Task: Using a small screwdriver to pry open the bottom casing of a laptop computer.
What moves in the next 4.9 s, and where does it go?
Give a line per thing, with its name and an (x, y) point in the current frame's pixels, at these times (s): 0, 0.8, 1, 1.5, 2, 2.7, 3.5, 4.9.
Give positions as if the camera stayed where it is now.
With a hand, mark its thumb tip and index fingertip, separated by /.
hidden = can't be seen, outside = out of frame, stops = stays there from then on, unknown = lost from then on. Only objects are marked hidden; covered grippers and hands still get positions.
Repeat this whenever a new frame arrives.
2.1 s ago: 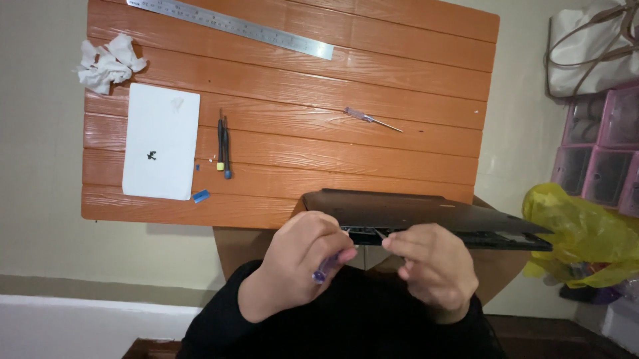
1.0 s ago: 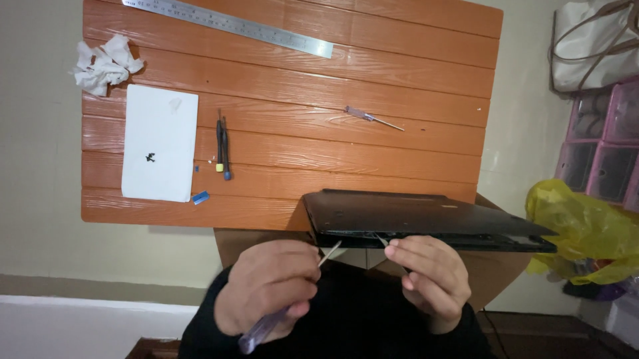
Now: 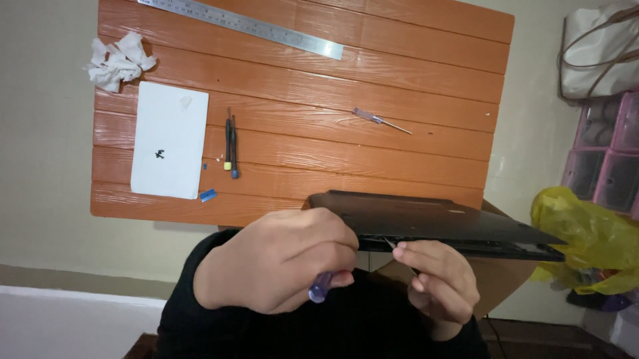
black laptop: (431, 224) (437, 225) (436, 224) (436, 225) (435, 223) (427, 223) (425, 229) (383, 220)
larger purple-handled screwdriver: (326, 279) (348, 285) (347, 283) (339, 299) (323, 260) (266, 231) (279, 234) (260, 230)
left hand: (351, 272)/(348, 264) (367, 278)/(361, 266) (365, 277)/(359, 264) (362, 280)/(341, 273) (346, 253)/(343, 246) (285, 234)/(233, 197) (285, 244)/(288, 236) (258, 229)/(270, 220)
right hand: (417, 284)/(425, 283) (416, 281)/(422, 284) (416, 281)/(424, 284) (417, 279)/(417, 270) (413, 280)/(419, 282) (419, 280)/(423, 276) (418, 288)/(424, 285) (414, 277)/(424, 272)

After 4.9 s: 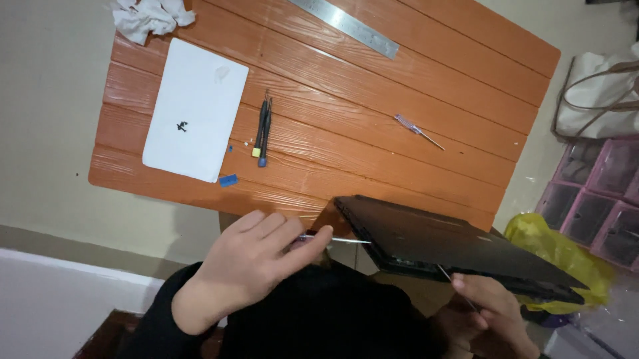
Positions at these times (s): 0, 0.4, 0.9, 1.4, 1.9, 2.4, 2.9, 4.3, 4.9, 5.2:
black laptop: (454, 249) (451, 247) (464, 244) (471, 244) (465, 244) (449, 246) (447, 241) (442, 238) (437, 233) (430, 238)
larger purple-handled screwdriver: (312, 237) (320, 241) (328, 239) (331, 235) (328, 235) (297, 228) (311, 227) (329, 211) (325, 214) (322, 214)
thin metal pry tool: (454, 282) (453, 283) (451, 282) (436, 285) (418, 280) (413, 280) (413, 279) (413, 281) (416, 279) (425, 285)
left hand: (308, 235)/(326, 228) (324, 237)/(339, 232) (321, 241)/(339, 231) (325, 236)/(341, 229) (319, 238)/(338, 228) (287, 234)/(312, 217) (301, 230)/(324, 219) (305, 218)/(318, 204) (297, 216)/(316, 206) (293, 213)/(313, 206)
right hand: (475, 311)/(482, 306) (478, 317)/(484, 309) (473, 310)/(479, 307) (457, 312)/(457, 310) (422, 292)/(427, 301) (430, 293)/(415, 275) (420, 300)/(421, 289) (431, 294)/(423, 281) (426, 305)/(426, 288) (444, 297)/(431, 281)

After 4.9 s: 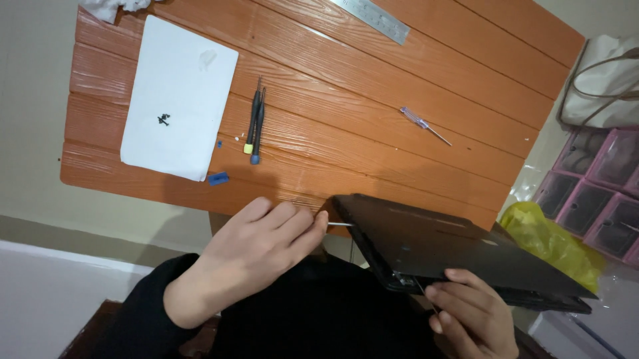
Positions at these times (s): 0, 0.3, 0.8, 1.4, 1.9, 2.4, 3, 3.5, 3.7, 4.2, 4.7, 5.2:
black laptop: (454, 251) (444, 253) (427, 251) (436, 252) (436, 248) (433, 249) (439, 250) (441, 251) (438, 251) (434, 250) (438, 251) (437, 257)
larger purple-handled screwdriver: (330, 224) (327, 226) (324, 219) (334, 221) (321, 202) (338, 223) (340, 215) (341, 210) (336, 207) (318, 195) (324, 194) (325, 194)
thin metal pry tool: (427, 297) (433, 296) (439, 298) (455, 299) (445, 298) (438, 299) (433, 294) (434, 292) (435, 288) (440, 287) (442, 289) (431, 292)
left hand: (300, 226)/(321, 215) (296, 225)/(317, 217) (299, 210)/(308, 212) (317, 216)/(312, 220) (307, 209)/(318, 207) (319, 216)/(325, 215) (329, 221)/(330, 217) (323, 211)/(331, 206) (314, 208)/(329, 202) (294, 185)/(305, 188) (310, 184)/(304, 198) (307, 180)/(306, 197)
right hand: (437, 324)/(440, 310) (453, 310)/(440, 292) (448, 323)/(460, 310) (479, 316)/(465, 296) (456, 322)/(464, 310) (451, 322)/(458, 314) (444, 321)/(451, 309) (446, 308)/(451, 307) (452, 311)/(451, 303) (454, 310)/(460, 302) (457, 312)/(462, 305) (439, 321)/(447, 303)

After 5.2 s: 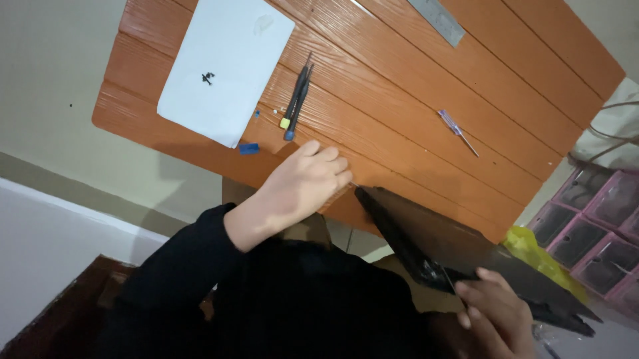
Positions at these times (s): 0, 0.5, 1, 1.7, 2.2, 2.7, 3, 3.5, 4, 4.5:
black laptop: (464, 259) (540, 292) (548, 311) (530, 306) (460, 229) (423, 263) (423, 275) (420, 289) (413, 288) (291, 242)
larger purple-handled screwdriver: (352, 183) (315, 163) (397, 279) (400, 286) (371, 282) (398, 288) (402, 309) hidden hidden hidden
thin metal pry tool: (456, 292) (470, 265) (470, 285) (531, 264) (555, 255) (516, 285) (506, 295) (496, 347) outside (476, 143)
left hand: (336, 168)/(333, 184) (321, 170)/(314, 169) (426, 266)/(396, 279) (428, 270)/(398, 292) (408, 287)/(371, 266) (423, 292)/(394, 249) (417, 294)/(415, 289) (388, 282)/(377, 256) (360, 274)/(361, 241) (242, 295)/(233, 251)
right hand: (459, 321)/(474, 304) (466, 275)/(471, 276) (465, 291)/(468, 285) outside/(632, 309) (594, 268)/(578, 257) (546, 316)/(544, 303) (535, 328)/(532, 312) outside outside (471, 146)/(476, 132)

